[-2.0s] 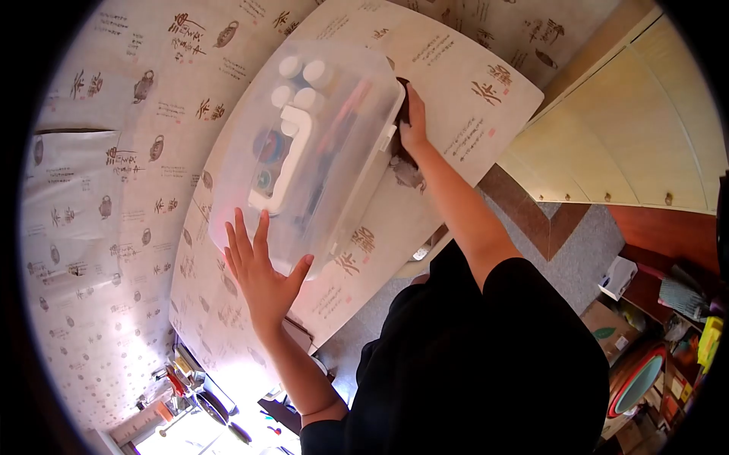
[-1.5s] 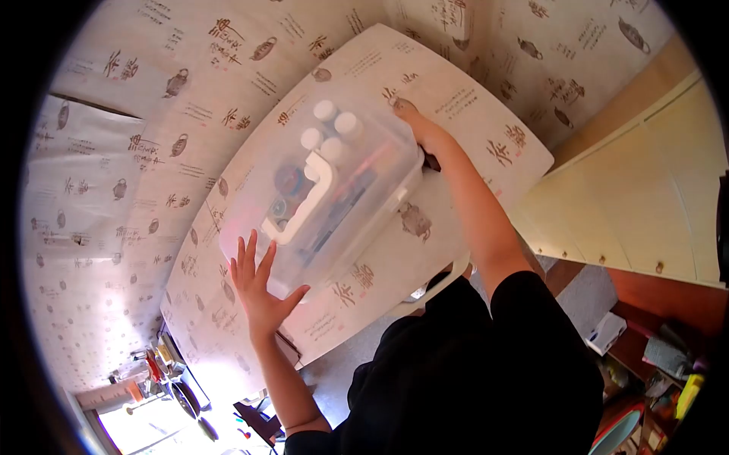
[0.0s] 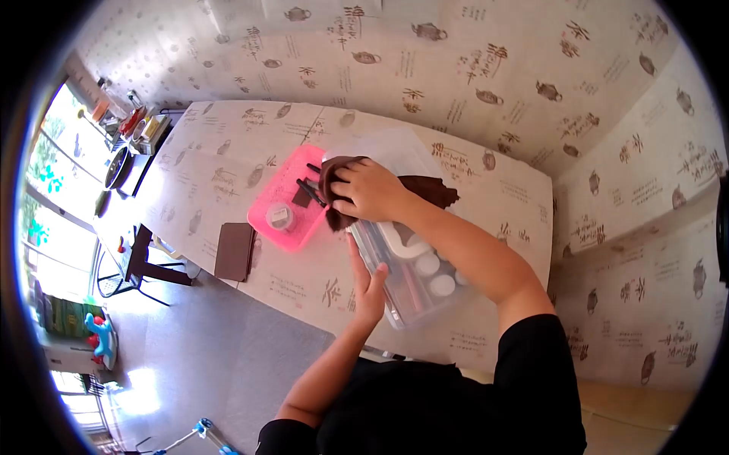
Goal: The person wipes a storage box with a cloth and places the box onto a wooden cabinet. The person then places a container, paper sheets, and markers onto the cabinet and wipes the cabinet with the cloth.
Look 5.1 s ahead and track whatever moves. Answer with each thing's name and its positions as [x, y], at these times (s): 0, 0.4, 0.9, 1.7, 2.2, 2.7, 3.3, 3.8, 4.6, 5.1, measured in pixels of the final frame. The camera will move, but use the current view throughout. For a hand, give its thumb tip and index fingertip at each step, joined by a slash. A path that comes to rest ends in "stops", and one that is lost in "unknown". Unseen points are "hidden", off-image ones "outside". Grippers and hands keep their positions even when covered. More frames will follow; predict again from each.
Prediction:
translucent plastic storage box: [404, 233] [410, 235] [417, 237] [439, 262] [442, 259] [435, 257] [434, 236] stops
dark brown wiping cloth: [353, 188] [392, 130] [474, 232] [514, 219] [455, 289] [429, 310] [458, 283] stops
right hand: [339, 205]/[339, 191] [386, 126]/[402, 131] [474, 221]/[455, 231] [501, 224]/[498, 223] [447, 281]/[459, 268] [417, 304]/[423, 290] [442, 293]/[440, 291] [458, 292]/[462, 275] [453, 290]/[452, 280] [459, 288]/[456, 283]

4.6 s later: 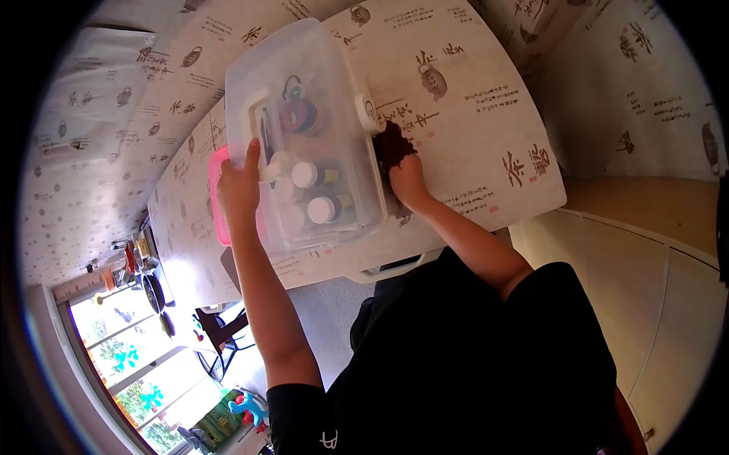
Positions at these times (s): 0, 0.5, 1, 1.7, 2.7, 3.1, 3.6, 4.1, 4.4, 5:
translucent plastic storage box: [304, 139] [303, 142] [303, 140] [301, 141] [302, 141] [304, 142] [303, 142] [305, 145] [318, 158] [321, 162]
dark brown wiping cloth: [393, 148] [389, 151] [378, 127] [374, 122] [386, 144] [385, 141] [385, 149] [406, 234] [423, 151] [394, 149]
left hand: [257, 140]/[237, 164] [257, 141]/[237, 163] [258, 143]/[236, 164] [257, 143]/[236, 165] [258, 143]/[237, 165] [258, 144]/[236, 163] [259, 145]/[235, 165] [263, 150]/[238, 164] [265, 161]/[244, 153] [266, 163]/[247, 153]
right hand: [393, 166]/[384, 156] [389, 162]/[383, 158] [373, 147]/[381, 153] [365, 108]/[361, 120] [392, 166]/[400, 171] [404, 155]/[409, 153] [382, 141]/[387, 137] [387, 225]/[392, 228] [416, 156]/[410, 145] [398, 155]/[395, 143]

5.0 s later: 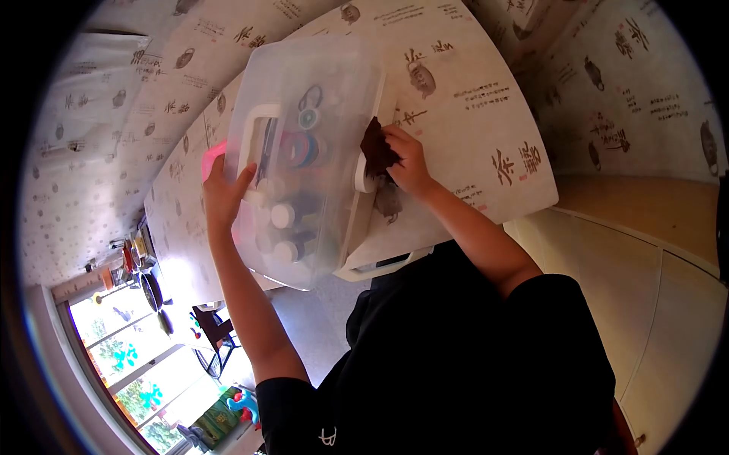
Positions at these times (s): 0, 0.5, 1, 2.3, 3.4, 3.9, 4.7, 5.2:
dark brown wiping cloth: [377, 149] [390, 85] [388, 153] [385, 118] [396, 140] [402, 146] [394, 154] [395, 165]
right hand: [381, 155]/[378, 143] [383, 79]/[389, 73] [379, 144]/[375, 136] [381, 113]/[379, 98] [389, 116]/[393, 124] [395, 111]/[399, 114] [388, 136]/[392, 140] [389, 143]/[393, 146]

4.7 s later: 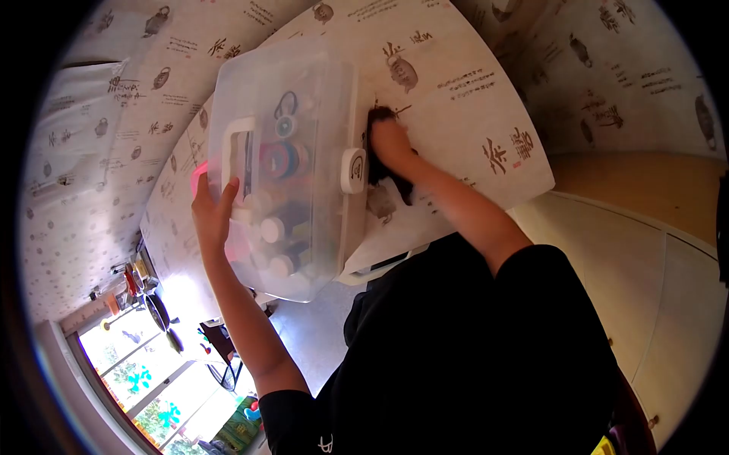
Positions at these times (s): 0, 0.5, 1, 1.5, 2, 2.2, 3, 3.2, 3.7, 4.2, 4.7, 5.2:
dark brown wiping cloth: [382, 154] [384, 165] [370, 138] [364, 205] [367, 210] [367, 207] [367, 207] [366, 212] [365, 203] [366, 203] [367, 226] [367, 119]
right hand: [373, 135]/[377, 139] [375, 142]/[380, 145] [363, 142]/[364, 136] [357, 221]/[353, 199] [360, 222]/[357, 202] [362, 216]/[358, 198] [366, 216]/[360, 202] [367, 221]/[361, 208] [364, 222]/[362, 213] [364, 213]/[363, 207] [357, 242]/[368, 241] [356, 105]/[356, 89]

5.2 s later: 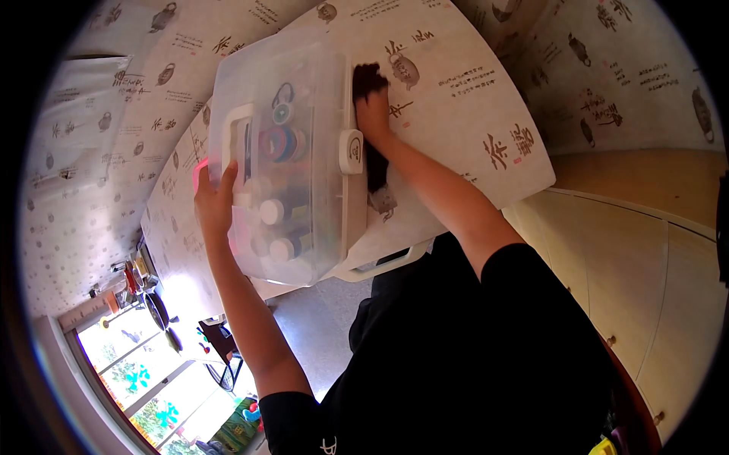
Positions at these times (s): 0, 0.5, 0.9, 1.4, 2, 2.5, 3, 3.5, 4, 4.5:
translucent plastic storage box: [288, 157] [288, 159] [288, 172] [256, 181] [256, 181] [256, 181] [256, 181] [256, 181] [240, 205] [192, 245]
dark brown wiping cloth: [369, 114] [368, 242] [386, 176] [226, 265] [196, 232] [204, 265] [170, 263] [220, 224] [202, 99] [203, 205]
left hand: [233, 163]/[219, 164] [233, 164]/[216, 168] [239, 185]/[209, 188] [202, 282]/[212, 266] [185, 273]/[168, 254] [152, 261]/[166, 252] [157, 258]/[159, 235] [249, 310]/[238, 299] [242, 258]/[212, 237] [204, 278]/[186, 250]
right hand: [359, 99]/[359, 84] [362, 212]/[362, 210] [378, 170]/[364, 158] [218, 266]/[222, 183] [213, 147]/[215, 134] [203, 110]/[222, 111] [192, 338]/[189, 311] [245, 265]/[221, 246] [204, 109]/[205, 90] [225, 249]/[205, 226]

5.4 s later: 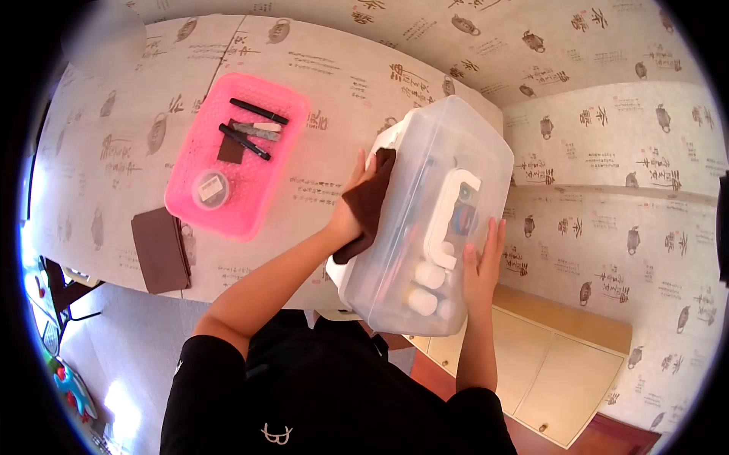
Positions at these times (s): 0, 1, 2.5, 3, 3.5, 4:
translucent plastic storage box: [424, 216] [426, 214] [420, 235] [416, 243] [419, 241] hidden
dark brown wiping cloth: [368, 202] [370, 181] [367, 302] [358, 239] [348, 216] [347, 169]
left hand: [378, 194]/[382, 164] [371, 168]/[375, 171] [369, 298]/[361, 288] [357, 233]/[361, 228] [344, 200]/[352, 198] [338, 164]/[346, 148]
right hand: [467, 244]/[494, 220] [468, 242]/[494, 218] [472, 259]/[491, 219] [469, 268]/[486, 220] [471, 266]/[486, 221] unknown

